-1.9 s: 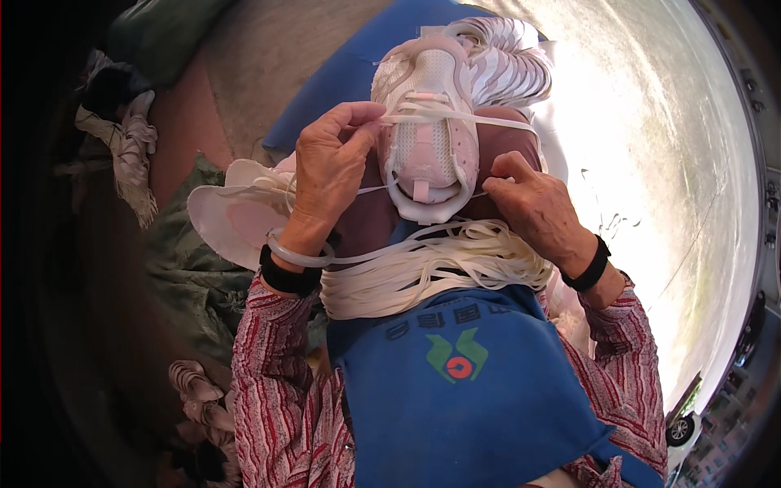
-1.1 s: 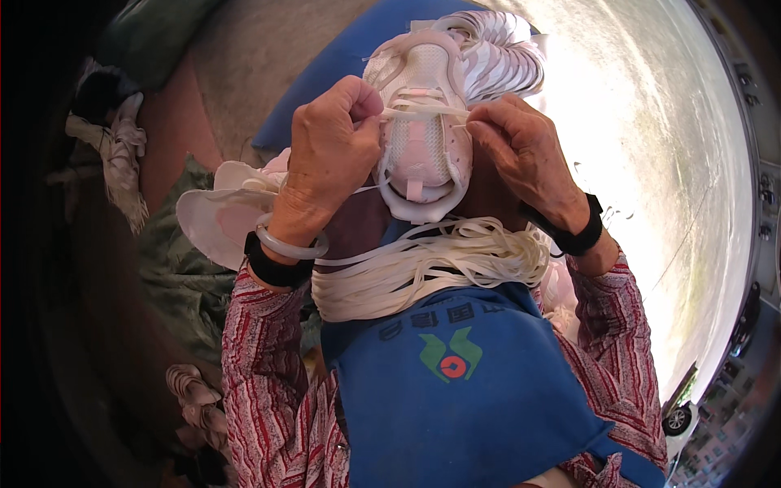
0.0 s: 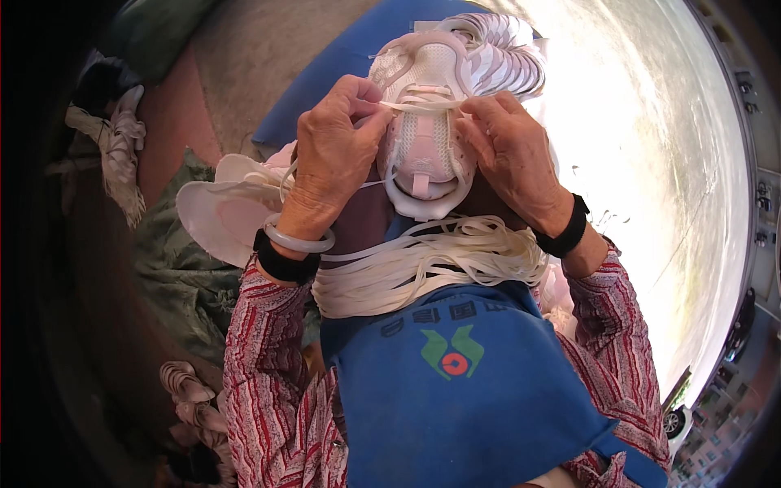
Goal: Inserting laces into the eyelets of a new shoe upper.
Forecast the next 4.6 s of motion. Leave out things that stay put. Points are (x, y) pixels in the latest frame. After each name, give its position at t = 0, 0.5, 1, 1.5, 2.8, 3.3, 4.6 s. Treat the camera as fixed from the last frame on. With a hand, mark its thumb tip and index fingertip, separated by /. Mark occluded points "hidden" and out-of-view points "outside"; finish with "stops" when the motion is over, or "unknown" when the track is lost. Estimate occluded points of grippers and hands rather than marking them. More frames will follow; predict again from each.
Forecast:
pink and white shoe upper: (422, 122) (430, 117) (428, 119) (414, 102) (433, 124) stops
left hand: (389, 111)/(373, 95) (394, 139)/(394, 106) (390, 131)/(401, 108) (393, 126)/(388, 104) (408, 158)/(411, 136) (410, 131)/(415, 118) (417, 135)/(417, 118)
right hand: (461, 133)/(465, 112) (476, 139)/(475, 110) (466, 147)/(466, 130) (405, 169)/(406, 156) (460, 134)/(456, 126) (455, 131)/(453, 129) (448, 133)/(449, 123)

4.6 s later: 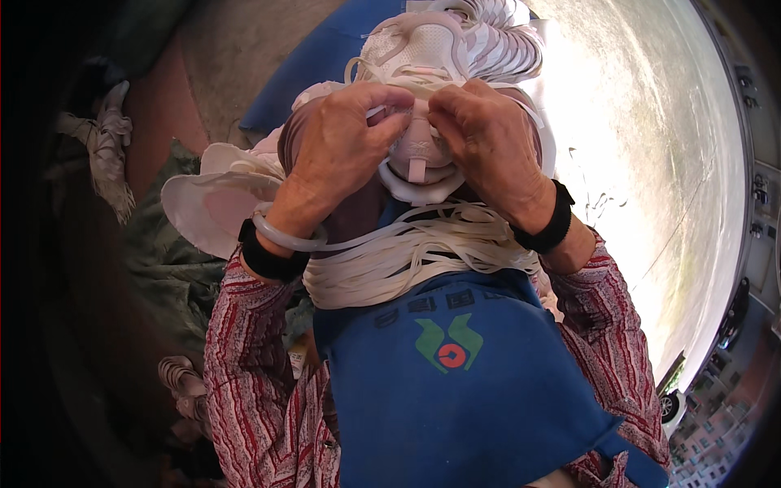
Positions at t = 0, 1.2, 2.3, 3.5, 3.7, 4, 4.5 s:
white flat shoelace: (415, 84) (411, 79) (393, 85) (436, 86) (437, 85) (432, 84) (428, 91)
pink and white shoe upper: (419, 105) (420, 108) (418, 102) (437, 103) stops
left hand: (405, 118)/(406, 99) (399, 112)/(399, 97) (333, 93)/(353, 91) (411, 118)/(406, 112) (411, 120)/(406, 116) (405, 124)/(400, 115) (411, 127)/(410, 117)
right hand: (439, 114)/(440, 104) (437, 118)/(434, 96) (425, 125)/(408, 99) (365, 226)/(356, 215) (356, 249)/(358, 243) (351, 243)/(357, 238) (361, 236)/(347, 231)

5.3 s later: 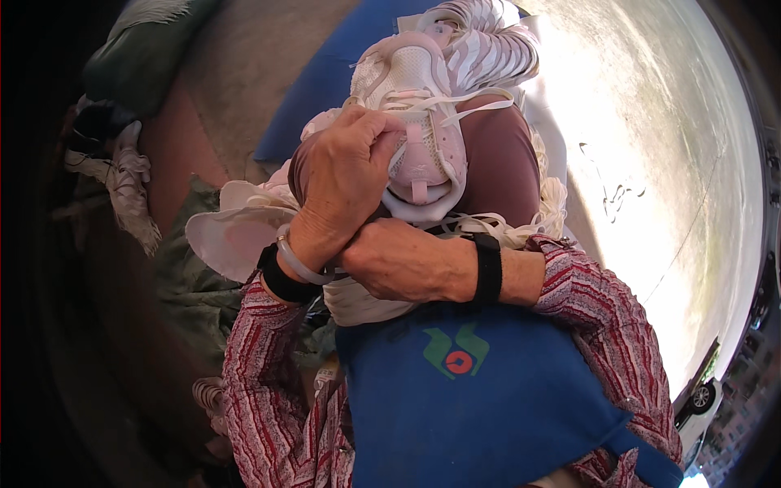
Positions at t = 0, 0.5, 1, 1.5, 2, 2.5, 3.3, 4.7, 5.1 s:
white flat shoelace: (415, 104) (377, 117) (371, 127) (399, 110) (393, 108) (394, 110) (406, 107) (404, 119) (401, 112)
pink and white shoe upper: (412, 123) (391, 124) (389, 126) (402, 125) (396, 124) (397, 128) (406, 121) (406, 129) (404, 121)
left hand: (394, 135)/(390, 125) (387, 215)/(367, 216) (367, 191)/(354, 192) (377, 133)/(375, 129) (384, 139)/(375, 137) (391, 143)/(379, 140) (398, 141)/(385, 138) (404, 177)/(399, 171) (382, 151)/(377, 147)
right hand: (363, 276)/(366, 270) (404, 135)/(407, 127) (396, 128)/(396, 119) (426, 135)/(425, 126) (421, 137)/(422, 130) (422, 133)/(421, 129) (427, 141)/(430, 134) (428, 143)/(428, 138) (425, 139)/(422, 132)

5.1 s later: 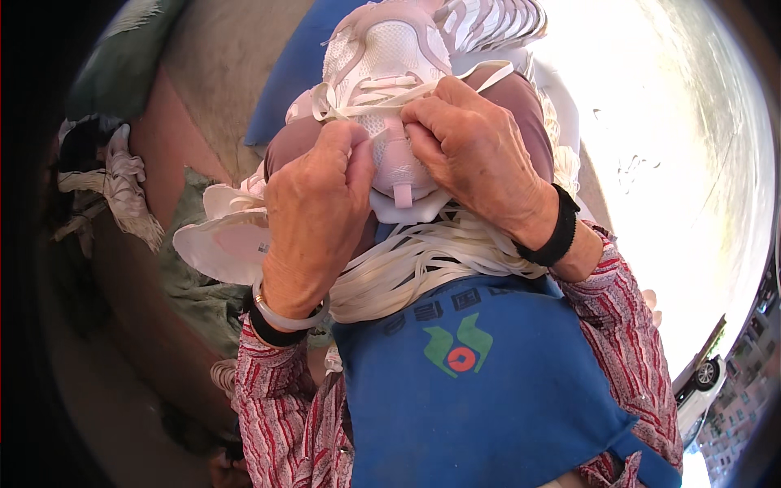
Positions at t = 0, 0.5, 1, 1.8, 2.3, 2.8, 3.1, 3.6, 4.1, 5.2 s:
white flat shoelace: (386, 100) (386, 100) (390, 101) (390, 107) (396, 115) (401, 127) (408, 129) (390, 122) (385, 114) (372, 131)
pink and white shoe upper: (390, 110) (388, 110) (392, 115) (394, 123) (399, 130) (403, 137) (408, 139) (392, 131) stops
left hand: (366, 147)/(360, 143) (365, 144)/(362, 141) (370, 139)/(368, 143) (369, 142)/(365, 138) (371, 147)/(365, 146) (380, 165)/(371, 168) (387, 164)/(378, 163) (377, 160)/(378, 152) (376, 157)/(373, 146) (259, 244)/(266, 270)
right hand: (415, 128)/(411, 120) (413, 138)/(421, 130) (418, 131)/(416, 124) (423, 134)/(417, 131) (432, 146)/(424, 142) (430, 158)/(426, 151) (438, 168)/(435, 161) (424, 153)/(414, 144) (417, 151)/(413, 144) (694, 104)/(685, 107)

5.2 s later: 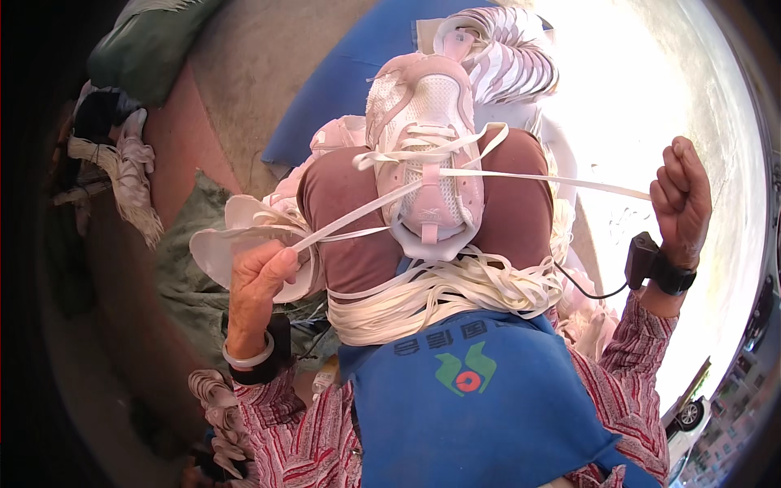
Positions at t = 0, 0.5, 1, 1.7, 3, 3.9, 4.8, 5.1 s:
white flat shoelace: (427, 152) (436, 150) (436, 139) (437, 140) (425, 150) (427, 152) (446, 147) (446, 145)
pink and white shoe upper: (426, 156) (426, 156) (433, 148) (432, 148) (429, 150) (426, 151) (440, 147) (441, 147)
left hand: (282, 245)/(283, 274) (171, 230)/(190, 253) (418, 162)/(406, 151) (419, 158)/(411, 145) (123, 302)/(130, 303) (414, 174)/(408, 159) (421, 171)/(422, 156) (416, 145)/(423, 138)
right hand: (694, 154)/(686, 157) (600, 156)/(593, 153) (471, 173)/(472, 152) (477, 179)/(480, 157) (443, 168)/(449, 164) (445, 205)/(460, 207) (480, 178)/(474, 165) (455, 203)/(441, 189)

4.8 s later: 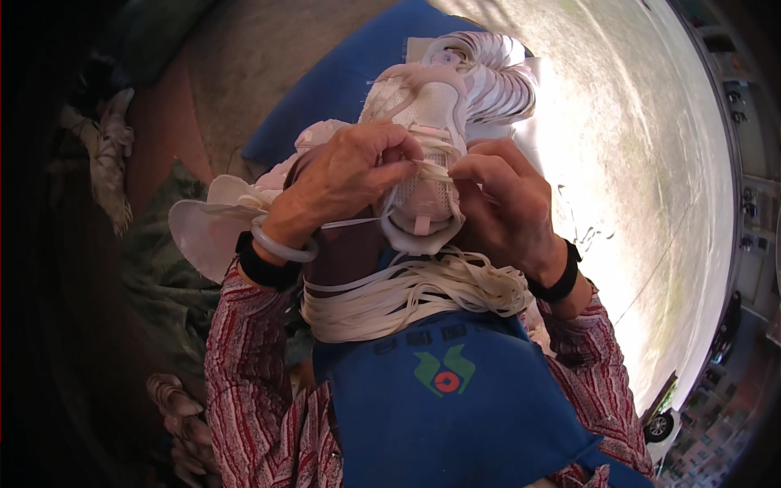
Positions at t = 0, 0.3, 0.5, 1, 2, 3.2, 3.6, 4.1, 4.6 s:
left hand: (404, 175)/(406, 162) (404, 151)/(410, 145) (400, 158)/(405, 156) (390, 159)/(383, 169) (413, 175)/(400, 167) (335, 186)/(331, 184) (316, 195)/(312, 186) (383, 187)/(376, 158) (402, 175)/(384, 167)
right hand: (460, 181)/(458, 168) (436, 204)/(423, 191) (434, 192)/(427, 178) (471, 180)/(468, 154) (552, 215)/(552, 207) (453, 158)/(448, 170) (447, 166)/(447, 168) (451, 176)/(452, 170) (444, 191)/(443, 169)

